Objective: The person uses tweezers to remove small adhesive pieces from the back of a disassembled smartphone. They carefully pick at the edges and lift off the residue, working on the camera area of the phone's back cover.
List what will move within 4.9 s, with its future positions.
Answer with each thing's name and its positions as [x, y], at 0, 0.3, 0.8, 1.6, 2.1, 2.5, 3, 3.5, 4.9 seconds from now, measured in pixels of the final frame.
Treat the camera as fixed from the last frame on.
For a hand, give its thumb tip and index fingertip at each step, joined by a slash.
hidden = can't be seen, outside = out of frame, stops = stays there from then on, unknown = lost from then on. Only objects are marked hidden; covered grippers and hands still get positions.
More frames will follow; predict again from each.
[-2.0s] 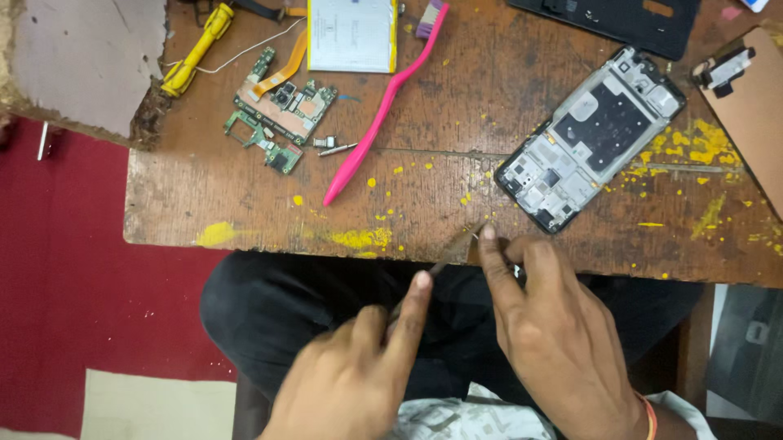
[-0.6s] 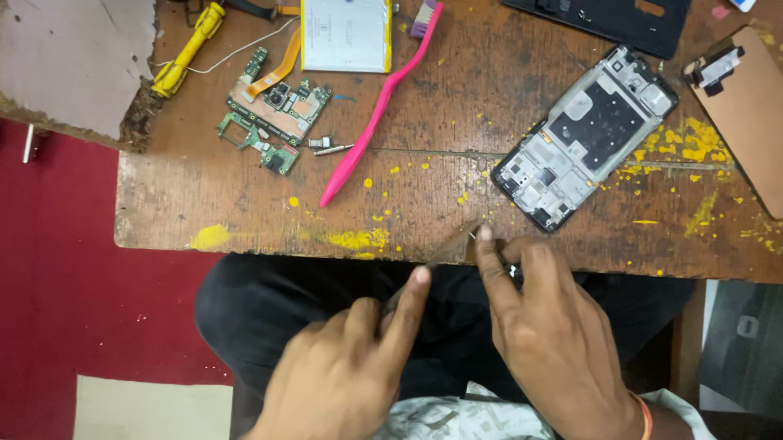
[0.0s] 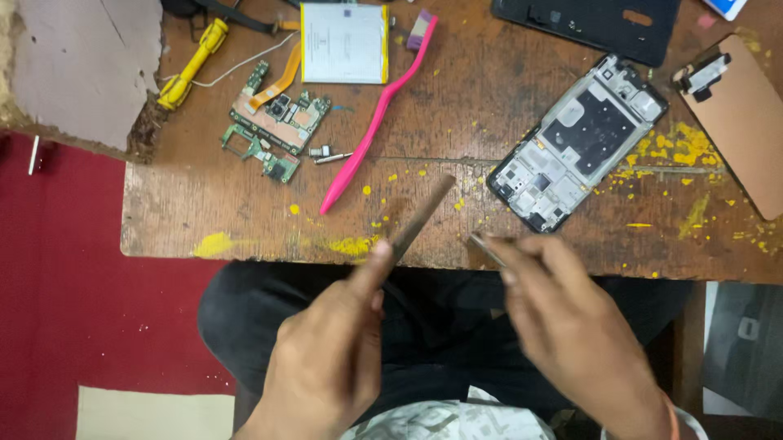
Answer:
flat metal file: [406, 235] [457, 230] [471, 220] [451, 216] [447, 216] [445, 274] [468, 287] [455, 303] [437, 275]
metal tweezers: [502, 262] [525, 300] [515, 297] [509, 296] [508, 298] [512, 276] [517, 278] [523, 286] [525, 278]
left hand: [368, 309]/[377, 243] [462, 294]/[450, 249] [478, 276]/[474, 266] [459, 265]/[484, 274] [465, 267]/[481, 278] [433, 326]/[427, 292] [415, 338]/[419, 295] [406, 349]/[437, 314] [404, 356]/[417, 289]
right hand: [509, 292]/[489, 239] [533, 296]/[502, 268] [522, 309]/[494, 262] [519, 316]/[505, 272] [515, 314]/[499, 270] [509, 294]/[505, 261] [507, 301]/[503, 264] [503, 303]/[495, 259] [516, 296]/[499, 259]

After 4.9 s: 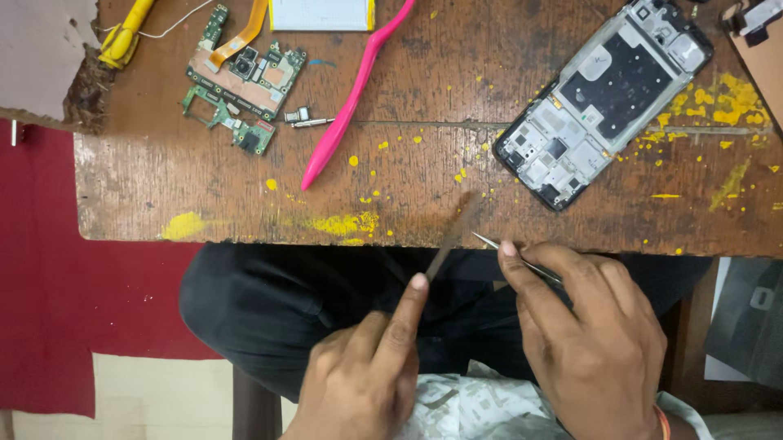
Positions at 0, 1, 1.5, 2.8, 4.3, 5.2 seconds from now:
flat metal file: [437, 262] [431, 268] [436, 267] [425, 258] [435, 265] [430, 279]
metal tweezers: [538, 269] [518, 270] [516, 270] [518, 265] [528, 271] [532, 276]
left hand: [400, 348]/[413, 279] [359, 362]/[395, 286] [362, 362]/[397, 285] [367, 334]/[388, 274] [355, 328]/[389, 289] [363, 352]/[398, 300]
right hand: [526, 288]/[509, 248] [508, 283]/[501, 258] [505, 281]/[500, 259] [514, 296]/[506, 253] [530, 293]/[515, 270] [529, 294]/[514, 269]

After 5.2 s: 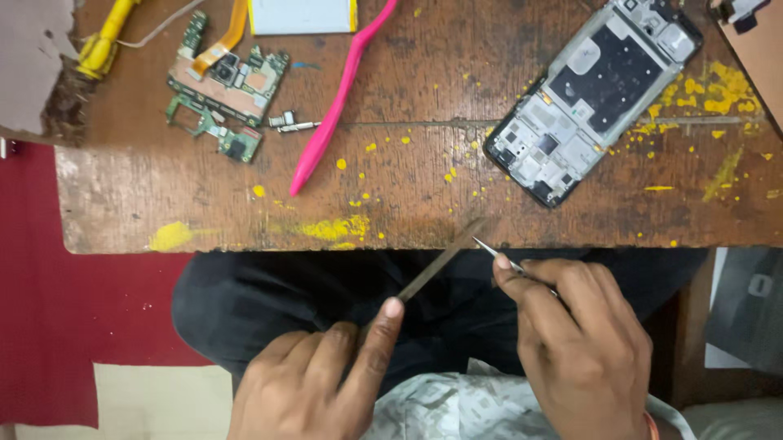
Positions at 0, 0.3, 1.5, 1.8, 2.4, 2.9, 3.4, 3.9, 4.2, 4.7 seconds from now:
metal tweezers: [526, 274] [525, 272] [601, 218] [609, 242] [638, 295] [586, 333] [401, 307] [492, 292] [482, 232] [449, 175]
smartphone chassis frame: [592, 99] [592, 99] [592, 99] [592, 99] [592, 99] [592, 99] [592, 99] [595, 206] [569, 192] [557, 154]
left hand: [357, 354]/[390, 301] [353, 364]/[389, 299] [367, 152]/[407, 52] [382, 169]/[426, 77] [515, 341]/[623, 313] [576, 390]/[583, 361] [520, 265]/[532, 256] [559, 307]/[576, 214] [559, 173]/[586, 111] [530, 93]/[549, 28]
right hand: [524, 292]/[508, 267] [531, 292]/[512, 267] [613, 240]/[625, 131] [627, 242]/[660, 143] [743, 266]/[745, 238] [653, 309]/[637, 282] [582, 269]/[638, 189] [599, 282]/[590, 244] [614, 185]/[626, 141] [618, 284]/[691, 163]

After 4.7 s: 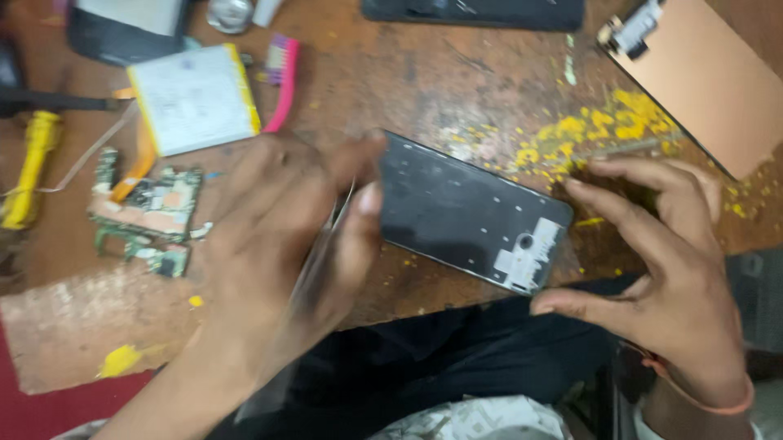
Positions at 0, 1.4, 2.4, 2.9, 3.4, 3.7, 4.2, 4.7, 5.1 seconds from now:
metal tweezers: [308, 279] [443, 255] [444, 252] [443, 255] [441, 257] [440, 263] [432, 259] [435, 262] [442, 262]
smartphone chassis frame: [453, 208] [401, 230] stops
left hand: [370, 191]/[363, 144] [492, 227]/[467, 224] [489, 227]/[468, 224] [487, 228]/[464, 225] [484, 232]/[465, 226] [484, 236]/[462, 230] [477, 228]/[455, 222] [475, 224]/[456, 219] [481, 228]/[464, 220]
right hand: [538, 315]/[573, 193] [486, 267]/[505, 232] [487, 270]/[501, 230] [486, 268]/[502, 232] [486, 268]/[501, 231] [487, 269]/[501, 231] [487, 266]/[500, 231] [480, 272]/[502, 239] [480, 275]/[501, 241]

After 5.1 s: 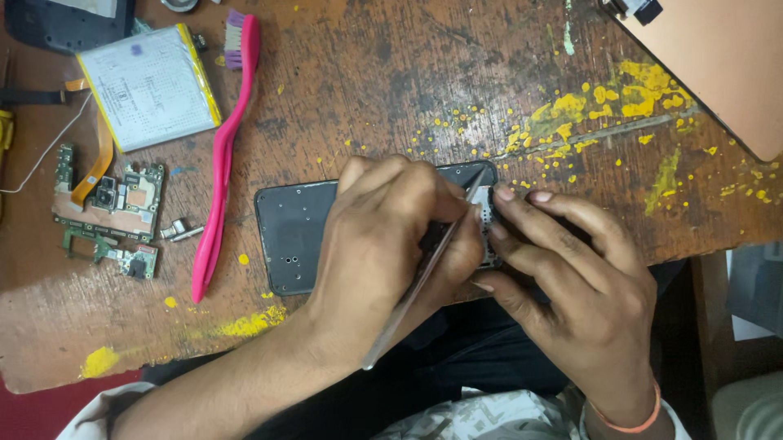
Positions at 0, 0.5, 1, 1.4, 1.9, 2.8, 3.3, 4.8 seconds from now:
metal tweezers: [426, 269] [438, 271] [434, 271] [435, 276] [437, 276] [437, 272] [436, 276] [396, 237]
left hand: [474, 227]/[452, 220] [481, 230]/[457, 221] [480, 226]/[450, 222] [476, 233]/[448, 227] [482, 236]/[453, 229] [477, 228]/[448, 225] [468, 236]/[444, 233] [439, 229]/[414, 150]

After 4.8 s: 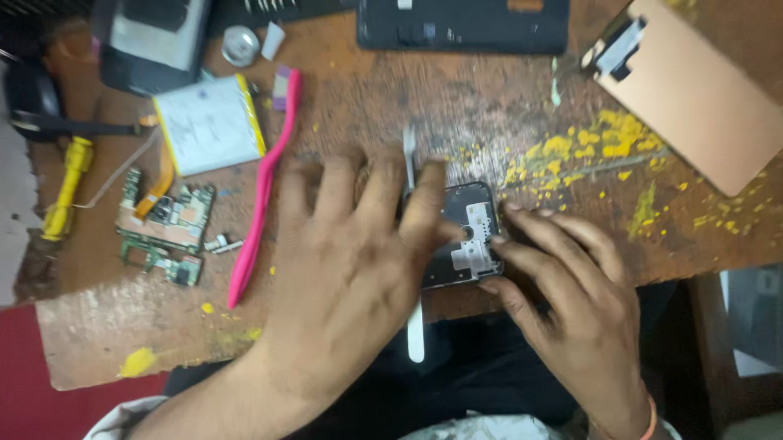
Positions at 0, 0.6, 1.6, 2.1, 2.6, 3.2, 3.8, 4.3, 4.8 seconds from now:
metal tweezers: [414, 244] [379, 328] [402, 304] [388, 299] [396, 298] [391, 308] [389, 297] [395, 294] [401, 294]
smartphone chassis frame: [398, 244] [523, 315] [580, 233] [556, 237] [562, 242] [558, 246] [561, 235] stops
left hand: [452, 239]/[431, 169] [465, 236]/[448, 226] [451, 266]/[423, 244] [445, 261]/[416, 250] [442, 261]/[416, 249] [438, 260]/[411, 251] [431, 250]/[408, 238] [439, 250]/[413, 239] [440, 247]/[417, 233]
right hand: [487, 282]/[510, 242] [520, 319]/[563, 214] [544, 248]/[500, 123] [538, 251]/[512, 127] [540, 249]/[511, 132] [536, 251]/[519, 126] [537, 244]/[536, 120] [541, 241]/[529, 119] [544, 240]/[534, 122]

